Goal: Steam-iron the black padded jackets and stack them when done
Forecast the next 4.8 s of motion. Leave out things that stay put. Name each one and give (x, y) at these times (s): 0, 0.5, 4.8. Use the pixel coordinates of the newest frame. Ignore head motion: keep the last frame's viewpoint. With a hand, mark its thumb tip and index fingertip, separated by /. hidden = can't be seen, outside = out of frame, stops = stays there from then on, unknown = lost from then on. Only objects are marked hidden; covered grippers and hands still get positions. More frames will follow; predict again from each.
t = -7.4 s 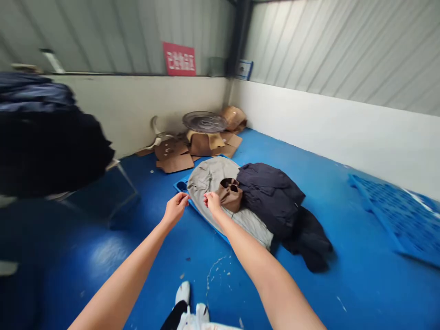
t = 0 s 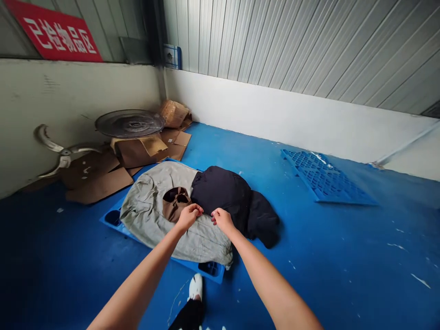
left hand: (196, 212)/(200, 211) (219, 182)/(219, 181) unknown
right hand: (213, 213)/(210, 215) (234, 178)/(235, 176) unknown

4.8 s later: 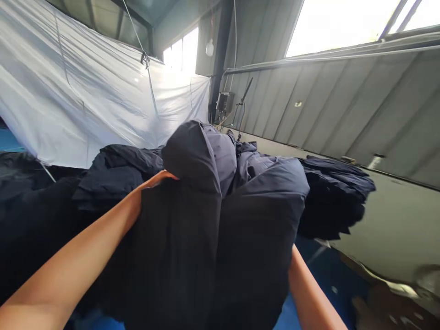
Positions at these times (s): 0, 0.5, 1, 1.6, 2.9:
bundle of black padded jackets: hidden hidden (159, 170) (147, 162) hidden

